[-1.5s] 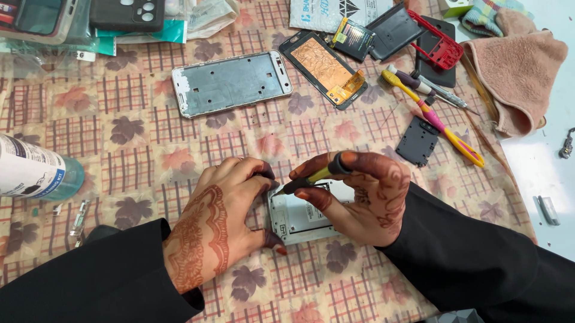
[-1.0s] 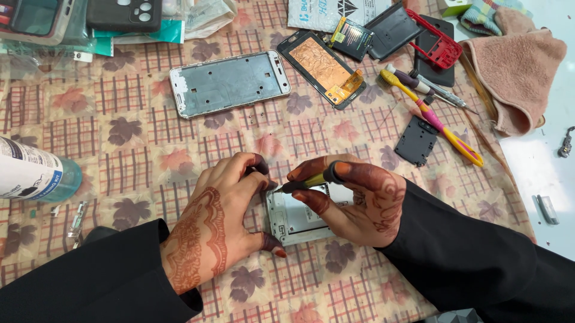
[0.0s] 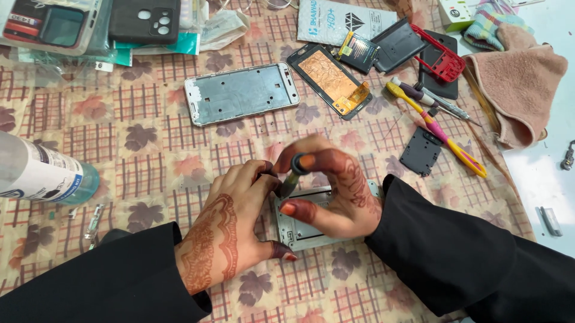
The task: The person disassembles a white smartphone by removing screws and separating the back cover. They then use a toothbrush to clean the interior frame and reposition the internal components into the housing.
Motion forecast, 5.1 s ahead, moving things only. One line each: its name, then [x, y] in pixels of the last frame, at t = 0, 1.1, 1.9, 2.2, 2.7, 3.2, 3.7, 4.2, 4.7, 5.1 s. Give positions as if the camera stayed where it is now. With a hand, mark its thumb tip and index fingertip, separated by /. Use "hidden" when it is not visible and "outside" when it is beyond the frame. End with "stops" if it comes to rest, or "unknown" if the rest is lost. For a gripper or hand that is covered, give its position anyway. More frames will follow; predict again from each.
green and black screwdriver: [292, 178] [297, 172] [300, 185] [301, 187] [300, 175] [299, 186] [301, 172] stops
left hand: [293, 260]/[278, 183] [293, 262]/[276, 167] [297, 253]/[287, 190] [282, 224]/[277, 187] [284, 204]/[275, 184] [247, 145]/[268, 176] [266, 178]/[277, 182] [265, 181]/[275, 184] [269, 186]/[276, 183] [262, 198]/[274, 184]
right hand: [290, 205]/[304, 166] [289, 198]/[308, 156] [307, 196]/[309, 171] [302, 195]/[312, 185] [305, 186]/[315, 155] [292, 208]/[304, 176] [302, 189]/[313, 151] [301, 197]/[306, 154] [302, 193]/[316, 151] [304, 189]/[317, 149]

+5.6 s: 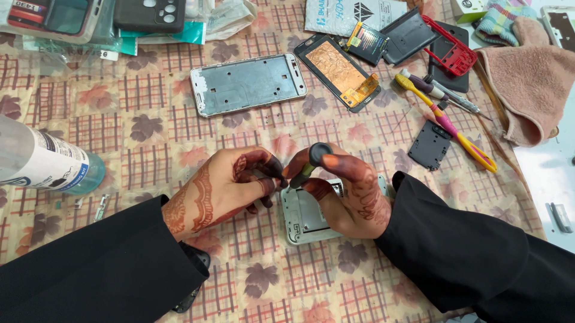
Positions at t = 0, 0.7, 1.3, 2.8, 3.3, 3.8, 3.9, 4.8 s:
green and black screwdriver: [306, 170] [314, 172] [325, 169] [331, 155] [329, 150] [327, 149] [329, 147] [368, 140]
left hand: [274, 185]/[280, 181] [277, 195]/[285, 180] [278, 200]/[285, 184] [257, 188]/[268, 172] [230, 146]/[240, 116] [263, 181]/[273, 148] [289, 209]/[280, 163] [289, 221]/[289, 190]
right hand: [312, 184]/[323, 163] [330, 184]/[337, 154] [328, 180]/[352, 151] [323, 173]/[362, 134] [323, 166]/[365, 128] [319, 167]/[358, 125] [318, 170]/[355, 123] [366, 145]/[359, 111]

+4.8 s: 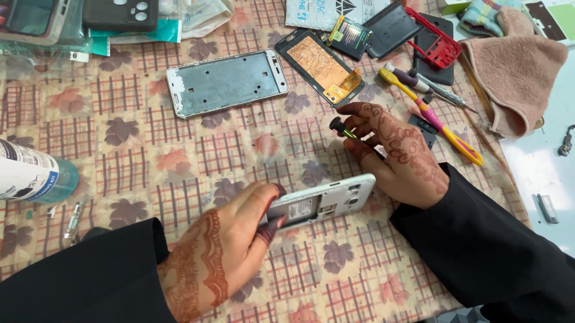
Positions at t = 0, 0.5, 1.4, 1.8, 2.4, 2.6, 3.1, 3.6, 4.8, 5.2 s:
green and black screwdriver: [354, 139] hidden hidden hidden [345, 148] [341, 149] [349, 166] stops
white phone rear housing: [313, 203] [300, 193] [303, 193] [290, 187] [286, 190] [288, 190] [301, 193] [298, 218] [273, 288] [258, 296]
left hand: [275, 225]/[274, 193] [273, 207]/[249, 192] [273, 197]/[250, 178] [264, 182]/[243, 170] [270, 201]/[259, 171] [270, 203]/[256, 171] [272, 208]/[265, 176] [260, 200]/[265, 176] [270, 237]/[255, 237] [243, 227]/[252, 161]
right hand: [353, 144]/[344, 109] [326, 205]/[336, 154] [316, 201]/[331, 164] [347, 158]/[337, 157] [355, 166]/[345, 136] [350, 154]/[338, 142] [341, 182]/[339, 162] [347, 160]/[332, 153] [321, 222]/[309, 154] [336, 207]/[334, 137]

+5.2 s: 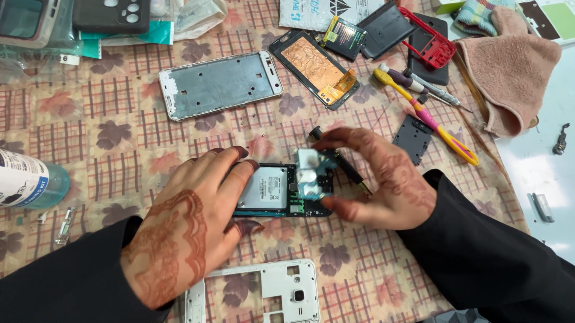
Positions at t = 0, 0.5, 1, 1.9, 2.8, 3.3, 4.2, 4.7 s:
blue motherboard with silver shields: [314, 173] [316, 170] [325, 143] [330, 134] stops
teal L-shaped circuit board: [254, 214] [254, 214] [254, 214] [254, 214] [254, 214] [254, 214] [233, 208] [233, 208]
left hand: [238, 228]/[247, 162] [235, 221]/[249, 186] [234, 211]/[240, 187] [250, 228]/[281, 212] [272, 236]/[285, 221] [283, 234]/[282, 211] [227, 230]/[229, 165] [226, 217]/[228, 179]
right hand: [331, 207]/[329, 137] [336, 186]/[330, 134] [337, 168]/[333, 125] [321, 218]/[308, 162] [319, 220]/[307, 160] [322, 222]/[308, 157] [327, 213]/[309, 151] [328, 214]/[310, 150]

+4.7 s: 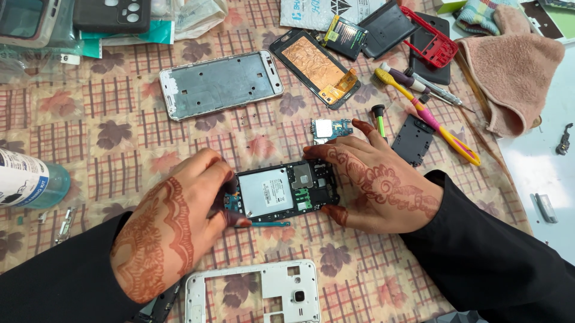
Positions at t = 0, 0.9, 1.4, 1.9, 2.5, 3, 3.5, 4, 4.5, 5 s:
white phone rear housing: [252, 299] [252, 299] [252, 299] [252, 299] [252, 299] [252, 299] [252, 299] [252, 299] [280, 249] [298, 234]
black phone chassis: [281, 190] [282, 191] [283, 191] [283, 194] [286, 196] [293, 190] [309, 202] [313, 188] stops
teal L-shaped circuit board: [234, 207] [236, 218] [234, 206] [203, 203] [175, 190] stops
yellow and pink toothbrush: [428, 116] [428, 116] [428, 116] [428, 116] [430, 113] [415, 97] [364, 158] [389, 122] [368, 136] [374, 124]
left hand: [227, 217]/[229, 178] [220, 213]/[234, 179] [217, 211]/[230, 171] [198, 209]/[207, 163] [231, 234]/[244, 171] [252, 234]/[257, 160] [272, 242]/[273, 172] [268, 298]/[276, 218] [274, 304]/[278, 220] [320, 293]/[304, 282]
right hand: [329, 214]/[310, 150] [330, 213]/[310, 149] [329, 214]/[311, 151] [331, 215]/[311, 151] [447, 102]/[447, 74] [405, 105]/[414, 91] [375, 159]/[336, 133] [393, 132]/[381, 91] [384, 141]/[355, 123] [385, 125]/[366, 108]

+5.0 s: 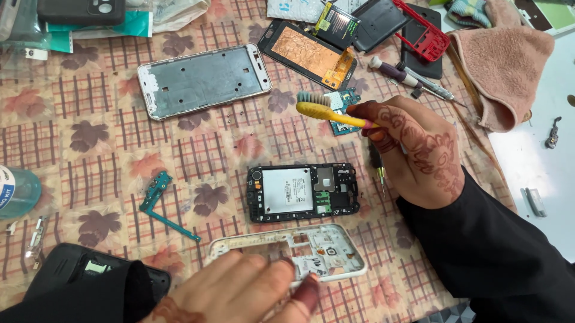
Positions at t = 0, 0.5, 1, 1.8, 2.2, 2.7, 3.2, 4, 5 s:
white phone rear housing: [287, 257] [284, 262] [286, 205] [310, 211] [313, 221] [311, 217] stops
black phone chassis: [303, 192] [303, 192] [303, 192] [314, 160] [312, 163] [314, 154] stops
yellow and pink toothbrush: [367, 125] [364, 115] [344, 154] [347, 149] [350, 134] [347, 123] [341, 170] [334, 170] [314, 179]
left hand: [312, 304]/[295, 293] [257, 304]/[261, 226] [238, 258]/[237, 171] [266, 267]/[270, 179] [262, 291]/[268, 210] [262, 270]/[258, 186] [258, 267]/[254, 181] [257, 261]/[251, 176] [256, 281]/[242, 160]
right hand: [378, 125]/[358, 108] [384, 124]/[359, 101] [357, 153]/[351, 135] [346, 184]/[350, 146] [344, 168]/[353, 134] [371, 130]/[349, 115] [363, 160]/[348, 159] [360, 160]/[341, 160] [338, 187]/[323, 166]

